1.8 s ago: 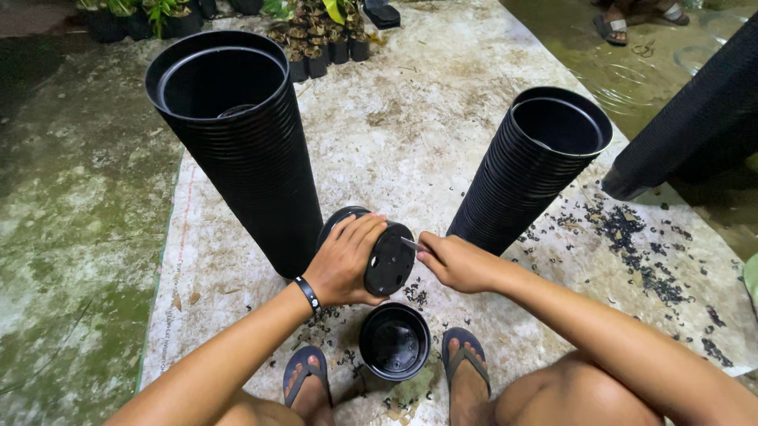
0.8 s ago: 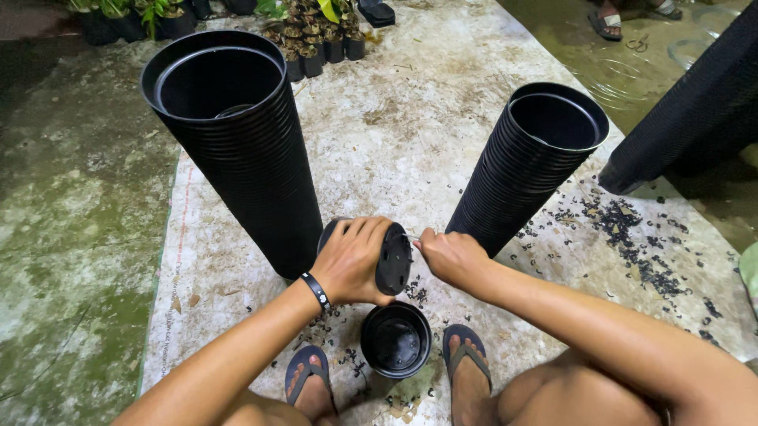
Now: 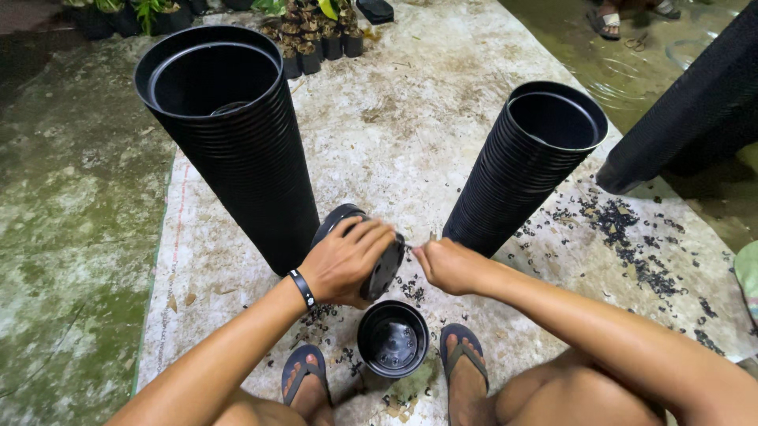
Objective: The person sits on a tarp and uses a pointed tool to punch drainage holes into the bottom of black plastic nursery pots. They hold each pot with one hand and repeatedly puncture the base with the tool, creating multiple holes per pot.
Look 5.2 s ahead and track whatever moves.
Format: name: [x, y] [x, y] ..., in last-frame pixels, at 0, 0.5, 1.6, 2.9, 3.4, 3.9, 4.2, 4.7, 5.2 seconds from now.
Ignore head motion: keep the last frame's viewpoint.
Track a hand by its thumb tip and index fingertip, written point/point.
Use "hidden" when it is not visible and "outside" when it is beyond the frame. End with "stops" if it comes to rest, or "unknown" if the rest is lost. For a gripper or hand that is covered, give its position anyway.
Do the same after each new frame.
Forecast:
black plastic nursery pot: [361, 252] [369, 244] [366, 232] [366, 229] [369, 238] [371, 229] [377, 245] [369, 250] [360, 227]
left hand: [367, 306]/[391, 233] [378, 293]/[385, 225] [376, 266]/[387, 228] [379, 259]/[394, 241] [369, 285]/[401, 235] [376, 278]/[400, 234] [378, 293]/[404, 233] [375, 298]/[378, 219] [375, 280]/[366, 208]
right hand: [411, 250]/[430, 266] [420, 243]/[442, 271] [421, 230]/[436, 259] [423, 237]/[441, 266] [420, 244]/[442, 268] [425, 239]/[443, 266] [416, 255]/[433, 274] [429, 252]/[442, 259] [432, 240]/[453, 267]

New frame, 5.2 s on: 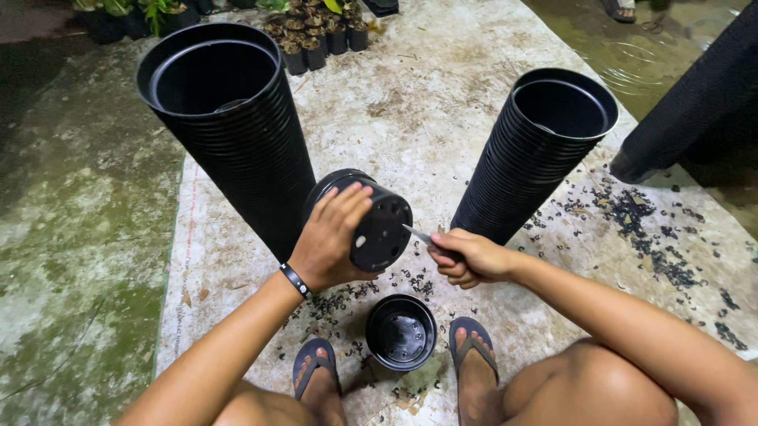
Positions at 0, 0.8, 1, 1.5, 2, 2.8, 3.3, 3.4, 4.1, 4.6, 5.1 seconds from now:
small pointed knife: [431, 241] [434, 227] [438, 224] [431, 226] [422, 238] [453, 208] [475, 175] [491, 170] [525, 128] [416, 303] [412, 355]
black plastic nursery pot: [364, 220] [386, 257] [388, 256] [370, 240] [366, 226] [374, 225] [400, 193] [417, 168] [553, 109] [578, 131] [578, 131]
black plastic nursery pot: [400, 333] [400, 333] [400, 333] [400, 333] [400, 333] [400, 333] [400, 333] [400, 333] [396, 333] [402, 350] [408, 392]
left hand: [379, 273]/[369, 201] [391, 307]/[387, 219] [393, 304]/[388, 217] [386, 290]/[379, 214] [386, 259]/[400, 235] [389, 275]/[354, 190] [392, 255]/[343, 172] [390, 247]/[345, 172] [399, 400]/[393, 363] [425, 386]/[416, 378] outside/[418, 424]
right hand: [436, 233]/[457, 260] [419, 244]/[422, 245] [421, 240]/[422, 242] [436, 233]/[437, 238] [423, 242]/[431, 261] [444, 221]/[440, 229] [449, 201]/[461, 191] [462, 191]/[477, 176] [526, 145]/[532, 133] [416, 325]/[419, 302] [416, 360]/[420, 350]

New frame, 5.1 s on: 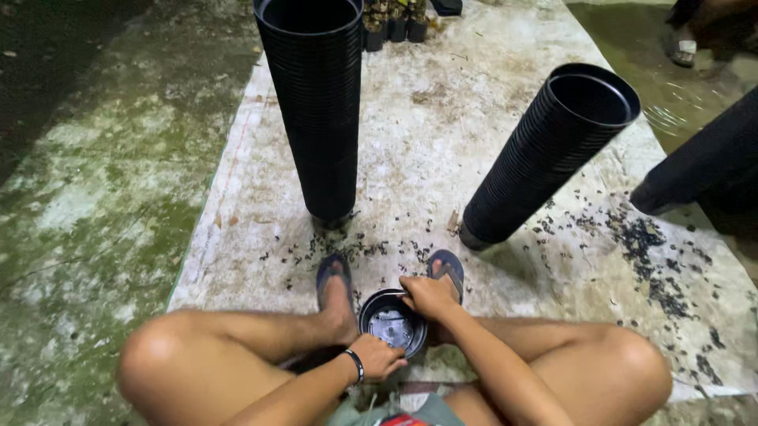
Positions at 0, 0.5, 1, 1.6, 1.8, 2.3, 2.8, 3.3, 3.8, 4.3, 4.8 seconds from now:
small pointed knife: [402, 295] [401, 295] [404, 299] [459, 221] [455, 237] [476, 225] [456, 220] [428, 244] [419, 267] [404, 280] [403, 275]
black plastic nursery pot: [392, 323] [393, 327] [395, 332] [394, 261] [388, 246] [413, 268] [426, 271] [402, 288] [384, 317] [381, 317] [376, 316]
black plastic nursery pot: [392, 327] [393, 333] [394, 340] [379, 348] [379, 348] [379, 348] [379, 348] [379, 348] hidden hidden hidden
left hand: [404, 360]/[395, 355] [402, 365]/[388, 362] [402, 369]/[385, 368] [370, 272]/[376, 269] [351, 237]/[368, 230] [395, 272]/[394, 251] [451, 318]/[383, 237] [435, 329]/[377, 237] [416, 360]/[371, 261] [413, 358]/[370, 269] [411, 356]/[363, 269]
right hand: [405, 299]/[410, 292] [406, 298]/[411, 295] [412, 303]/[413, 299] [438, 226]/[439, 229] [441, 247]/[449, 241] [467, 250]/[480, 234] [445, 297]/[445, 212] [433, 260]/[441, 240] [431, 276]/[446, 261] [411, 288]/[427, 275] [410, 278]/[429, 269]

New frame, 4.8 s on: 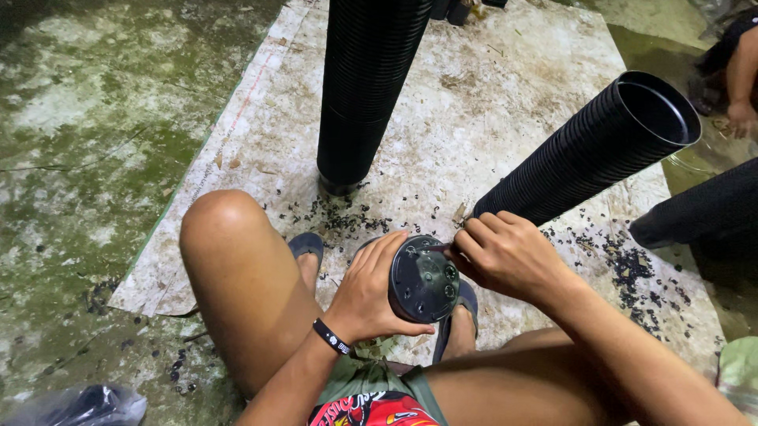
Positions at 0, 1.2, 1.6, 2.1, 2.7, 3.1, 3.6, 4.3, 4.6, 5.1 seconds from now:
small pointed knife: [443, 247] [449, 256] [438, 253] [446, 253] [444, 251] [447, 256] [449, 250] [467, 232] [480, 226] [484, 211]
black plastic nursery pot: [416, 278] [419, 283] [422, 286] [416, 280] [412, 272] [411, 278] [413, 266] [422, 254] [417, 252] [414, 252]
left hand: [432, 328]/[405, 232] [430, 332]/[409, 238] [429, 331]/[415, 239] [434, 318]/[430, 244] [437, 310]/[423, 239] [431, 317]/[430, 250] [438, 297]/[426, 239] [445, 295]/[393, 216] [440, 291]/[386, 214] [436, 292]/[385, 216]
right hand: [450, 252]/[472, 247] [462, 262]/[467, 252] [442, 258]/[473, 249] [447, 259]/[471, 278] [464, 258]/[472, 261] [442, 259]/[461, 279] [456, 248]/[468, 256] [470, 232]/[481, 257] [483, 238]/[496, 235] [488, 222]/[502, 220]

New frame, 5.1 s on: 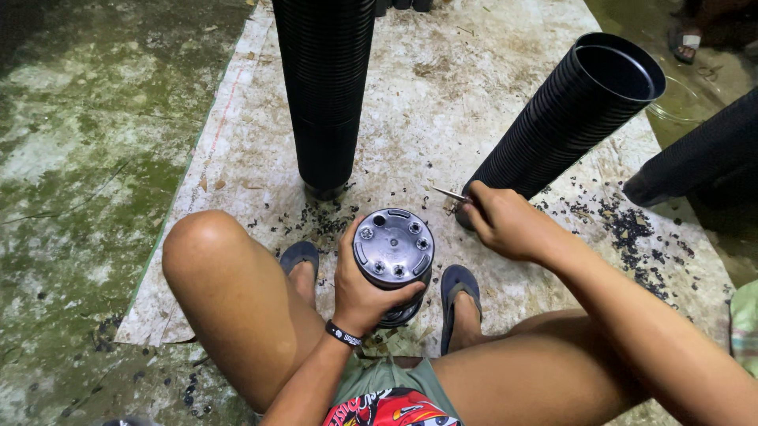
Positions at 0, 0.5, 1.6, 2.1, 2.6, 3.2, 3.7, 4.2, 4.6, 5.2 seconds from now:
small pointed knife: [457, 198] [446, 242] [430, 254] [429, 251] [433, 257] [432, 251] [445, 268] [434, 260] [435, 260] [443, 253]
left hand: [420, 285]/[358, 217] [418, 283]/[354, 216] [415, 286]/[371, 221] [416, 294]/[371, 221] [418, 286]/[390, 227] [419, 288]/[388, 227] [425, 288]/[394, 235] [418, 281]/[390, 226] [416, 283]/[393, 229] [421, 279]/[384, 228]
right hand: [462, 208]/[477, 203] [455, 247]/[465, 239] [434, 257]/[462, 251] [445, 257]/[458, 251] [436, 260]/[460, 276] [454, 258]/[462, 258] [442, 262]/[467, 283] [453, 263]/[460, 264] [436, 265]/[459, 276] [441, 243]/[464, 268]

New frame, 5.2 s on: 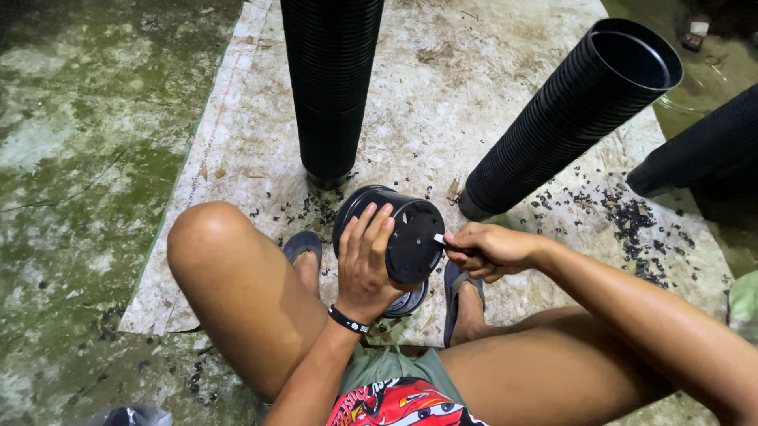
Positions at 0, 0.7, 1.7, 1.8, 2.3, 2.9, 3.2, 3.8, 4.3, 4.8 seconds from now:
small pointed knife: [449, 244] [446, 242] [417, 261] [417, 263] [425, 275] [427, 265] [429, 281] [431, 287] [434, 283] [427, 279]
black plastic nursery pot: [392, 237] [386, 241] [396, 252] [396, 252] [390, 248] [389, 239] [399, 241] [398, 248] [396, 253] [389, 249]
left hand: [427, 270]/[390, 219] [419, 271]/[368, 209] [423, 286]/[385, 214] [422, 283]/[387, 216] [415, 268]/[417, 225] [429, 266]/[407, 217] [428, 273]/[411, 220] [427, 281]/[409, 226] stops
right hand: [447, 234]/[470, 259] [450, 245]/[467, 251] [439, 265]/[448, 256] [430, 263]/[449, 258] [426, 280]/[448, 291] [435, 271]/[456, 275] [431, 273]/[455, 293] [424, 293]/[450, 304] [435, 291]/[445, 284] [431, 286]/[443, 287]

